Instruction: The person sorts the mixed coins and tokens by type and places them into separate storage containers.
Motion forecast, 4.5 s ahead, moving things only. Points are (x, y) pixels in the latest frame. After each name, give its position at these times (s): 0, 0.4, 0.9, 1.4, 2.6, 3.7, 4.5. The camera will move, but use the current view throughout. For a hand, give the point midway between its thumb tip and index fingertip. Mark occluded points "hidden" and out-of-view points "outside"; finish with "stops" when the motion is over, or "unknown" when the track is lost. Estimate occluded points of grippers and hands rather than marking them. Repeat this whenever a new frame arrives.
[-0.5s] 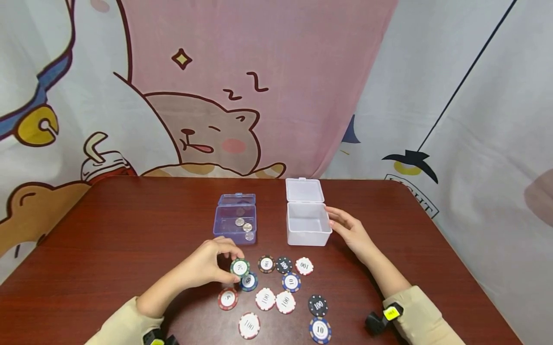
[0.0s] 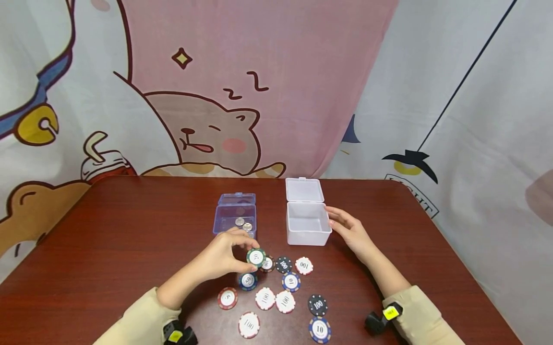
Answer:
green poker chip: (256, 257) (267, 249) (283, 234) (295, 217) (303, 212) (299, 225) (299, 225)
left hand: (263, 260) (274, 252) (291, 237) (303, 220) (311, 213) (310, 211) (320, 245)

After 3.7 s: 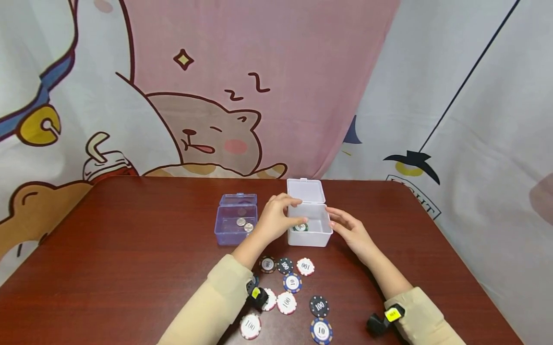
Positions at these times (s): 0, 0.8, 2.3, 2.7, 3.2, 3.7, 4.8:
white poker chip with red edge: (306, 266) (306, 266) (305, 267) (306, 270) (305, 268) (307, 261) (306, 218)
left hand: (311, 212) (321, 246) (315, 269) (316, 272) (316, 271) (317, 263) (316, 220)

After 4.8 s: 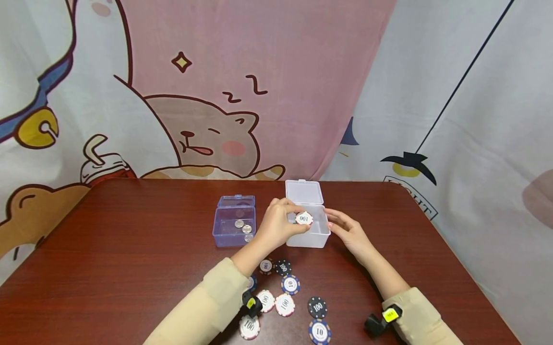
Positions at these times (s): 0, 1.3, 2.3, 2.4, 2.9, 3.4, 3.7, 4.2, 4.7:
white poker chip with red edge: (304, 218) (297, 219) (293, 227) stops
left hand: (314, 220) (308, 217) (309, 219) (311, 222) (324, 247) (332, 280) (332, 300) (327, 312) (327, 318)

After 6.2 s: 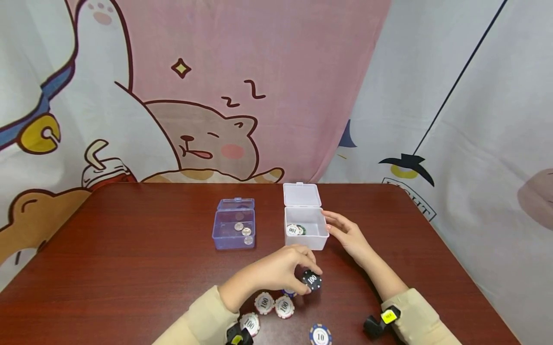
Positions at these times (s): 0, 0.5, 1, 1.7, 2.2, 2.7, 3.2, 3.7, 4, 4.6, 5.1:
black poker chip: (312, 280) (308, 248) (301, 228) (296, 223) hidden hidden hidden (292, 233) stops
left hand: (322, 284) (317, 251) (312, 231) (307, 225) (307, 222) (305, 226) (301, 245) (294, 263) (293, 271) (293, 274) (293, 276)

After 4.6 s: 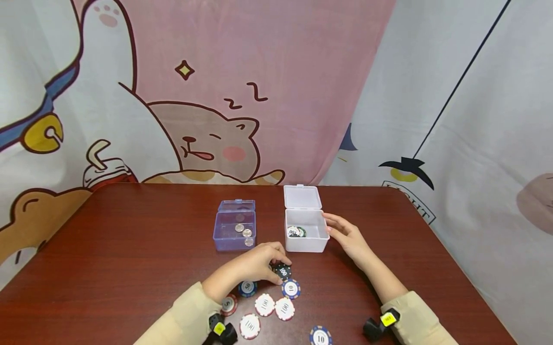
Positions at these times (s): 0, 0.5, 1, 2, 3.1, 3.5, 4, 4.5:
black poker chip: (283, 272) (283, 273) (284, 271) (292, 234) (297, 220) (297, 222) (295, 232) (295, 232)
left hand: (294, 275) (293, 277) (293, 276) (301, 237) (307, 223) stops

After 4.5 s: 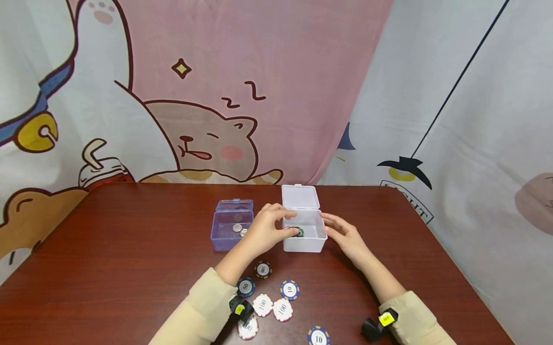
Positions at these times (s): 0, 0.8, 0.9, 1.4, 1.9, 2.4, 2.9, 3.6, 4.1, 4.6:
brown poker chip with white center: (263, 270) (263, 270) (263, 270) (263, 270) (263, 270) (263, 270) (263, 270) (264, 274) (269, 267) (276, 261)
left hand: (304, 224) (295, 241) (293, 242) (285, 254) (277, 264) (274, 270) (271, 273) (271, 276) (278, 270) (284, 263)

